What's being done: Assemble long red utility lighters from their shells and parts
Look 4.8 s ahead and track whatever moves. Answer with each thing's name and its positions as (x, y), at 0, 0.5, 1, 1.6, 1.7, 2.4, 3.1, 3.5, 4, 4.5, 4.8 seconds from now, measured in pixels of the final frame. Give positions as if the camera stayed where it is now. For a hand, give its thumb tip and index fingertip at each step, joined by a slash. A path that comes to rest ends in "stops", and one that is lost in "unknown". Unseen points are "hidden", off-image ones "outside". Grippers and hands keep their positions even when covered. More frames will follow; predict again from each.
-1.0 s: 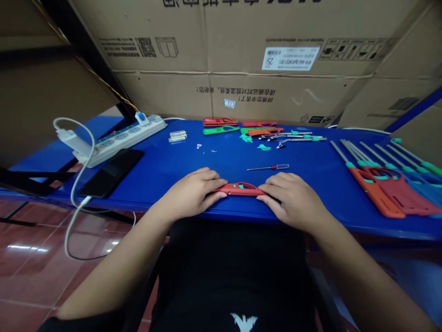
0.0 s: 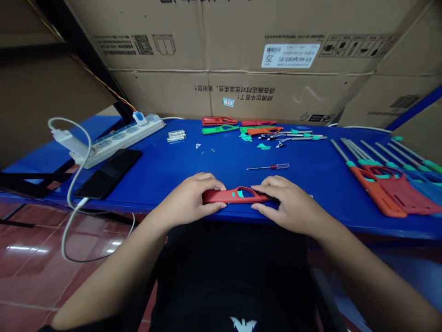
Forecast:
red lighter body with green trigger and metal tube: (243, 196) (240, 195) (237, 196) (241, 194) (241, 194) (247, 193) (246, 193) (251, 193) (243, 193) (240, 193) (239, 194)
red lighter cover shell: (233, 196) (232, 193) (233, 189) (276, 169) stops
left hand: (225, 205)/(226, 193) (230, 204)/(234, 189) (230, 204)/(231, 193) (244, 201)/(249, 188) (250, 200)/(253, 191) (250, 197)/(258, 195) (250, 197)/(254, 195) (251, 197)/(256, 199) (244, 198)/(250, 193) (229, 200)/(236, 198) (232, 200)/(234, 199)
right hand: (255, 206)/(250, 190) (254, 196)/(249, 188) (235, 199)/(234, 184) (277, 172)/(279, 159) (275, 178)/(271, 169) (269, 192)/(258, 189) (267, 193)/(260, 193) (267, 194)/(260, 194) (258, 198)/(252, 199) stops

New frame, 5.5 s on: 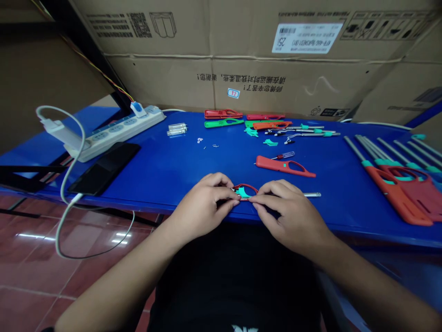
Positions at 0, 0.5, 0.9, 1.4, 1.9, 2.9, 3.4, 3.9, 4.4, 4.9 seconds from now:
red lighter body with green trigger and metal tube: (244, 194) (243, 194) (244, 193) (246, 194) (241, 197) (236, 197) (241, 195) (244, 201) stops
red lighter cover shell: (284, 167) (284, 167) (284, 167) (282, 169) (242, 192) (233, 193) (234, 193) (236, 200) (236, 201) (240, 203)
left hand: (236, 201)/(242, 202) (235, 200)/(246, 199) (233, 202)/(245, 201) (234, 201)/(245, 201) (216, 195)/(219, 179) (219, 202)/(224, 181) (223, 201)/(230, 188) (223, 206)/(230, 191) (242, 206)/(247, 188) (243, 208)/(250, 192)
right hand: (257, 203)/(247, 202) (254, 201)/(248, 202) (271, 190)/(264, 185) (282, 175)/(281, 168) (251, 200)/(242, 188) (240, 201)/(233, 189) (247, 203)/(238, 182) (267, 203)/(261, 201) (266, 205)/(260, 201) (264, 204)/(266, 213)

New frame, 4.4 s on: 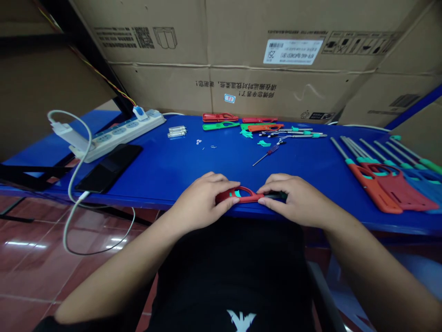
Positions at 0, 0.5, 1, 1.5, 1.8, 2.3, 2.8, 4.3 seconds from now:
red lighter body with green trigger and metal tube: (241, 196) (242, 197) (243, 209) (243, 203) (244, 198) (244, 194) (244, 193) (235, 191)
red lighter cover shell: (233, 196) (236, 198) (238, 210) (238, 201) (239, 195) (241, 193) (240, 191) (273, 160)
left hand: (238, 200)/(243, 184) (239, 202)/(245, 188) (235, 212)/(239, 197) (237, 206)/(235, 198) (233, 197)/(235, 191) (232, 193)/(236, 191) (236, 195)/(240, 186) (229, 195)/(231, 180)
right hand: (260, 198)/(255, 196) (258, 198)/(260, 207) (256, 214)/(249, 203) (254, 206)/(253, 200) (253, 197)/(257, 200) (248, 197)/(254, 198) (257, 196)/(254, 191) (266, 165)/(266, 160)

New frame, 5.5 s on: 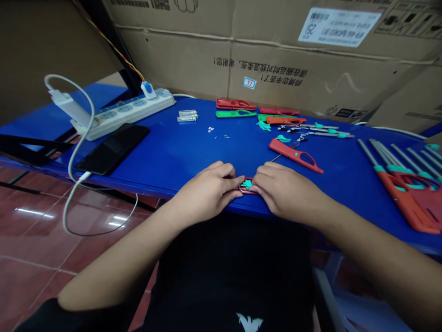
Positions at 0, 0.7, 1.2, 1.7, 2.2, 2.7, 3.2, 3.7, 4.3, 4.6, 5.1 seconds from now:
left hand: (241, 193)/(247, 182) (241, 193)/(248, 181) (241, 193)/(248, 181) (241, 193)/(249, 181) (239, 191)/(247, 183) (235, 197)/(245, 182) (229, 201)/(236, 185) (226, 200)/(234, 184) (248, 215)/(245, 169) (236, 207)/(246, 171) (227, 202)/(246, 169)
right hand: (252, 187)/(257, 193) (253, 188)/(255, 193) (259, 191)/(262, 198) (266, 197)/(262, 202) (263, 202)/(259, 201) (248, 187)/(258, 197) (247, 187)/(259, 196) (246, 189)/(256, 200) (241, 197)/(249, 196) (236, 200)/(248, 193) (229, 204)/(244, 197)

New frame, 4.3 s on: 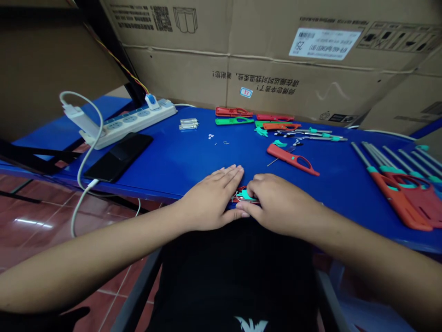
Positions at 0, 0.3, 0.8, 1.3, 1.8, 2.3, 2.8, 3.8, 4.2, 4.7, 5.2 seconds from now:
left hand: (249, 218)/(245, 174) (237, 210)/(245, 175) (228, 206)/(245, 173) (236, 216)/(245, 172) (236, 220)/(246, 173) (236, 220)/(245, 173) (236, 219)/(245, 174) (240, 218)/(256, 186) (245, 218)/(251, 189) (243, 216)/(249, 193) (235, 208)/(231, 185)
right hand: (241, 200)/(249, 199) (237, 203)/(249, 197) (230, 207)/(245, 200) (245, 199)/(251, 202) (252, 197)/(253, 204) (248, 197)/(250, 204) (259, 200)/(255, 202) (261, 210)/(256, 209) (260, 207)/(255, 205) (255, 204)/(254, 204) (252, 204)/(256, 196)

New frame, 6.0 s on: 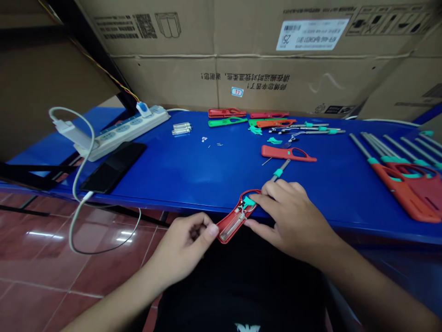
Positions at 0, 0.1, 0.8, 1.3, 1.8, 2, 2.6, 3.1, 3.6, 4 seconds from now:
red lighter body with green trigger and metal tube: (247, 203) (246, 204) (248, 210) (250, 212) (246, 214) (245, 213) (234, 203) (221, 176) (213, 170) (215, 168)
left hand: (219, 228)/(211, 240) (221, 218)/(224, 244) (251, 227)/(250, 246) (254, 231)/(254, 251) (252, 236)/(255, 253) (254, 233)/(255, 251) (232, 222)/(230, 224) (209, 192)/(203, 199) (202, 176)/(210, 166) (205, 171)/(218, 159)
right hand: (248, 218)/(251, 202) (248, 217)/(250, 202) (260, 243)/(247, 209) (250, 217)/(248, 219) (247, 217)/(253, 232) (246, 216)/(253, 231) (265, 187)/(252, 182) (242, 170)/(235, 168) (238, 166)/(233, 168) (238, 165)/(234, 167)

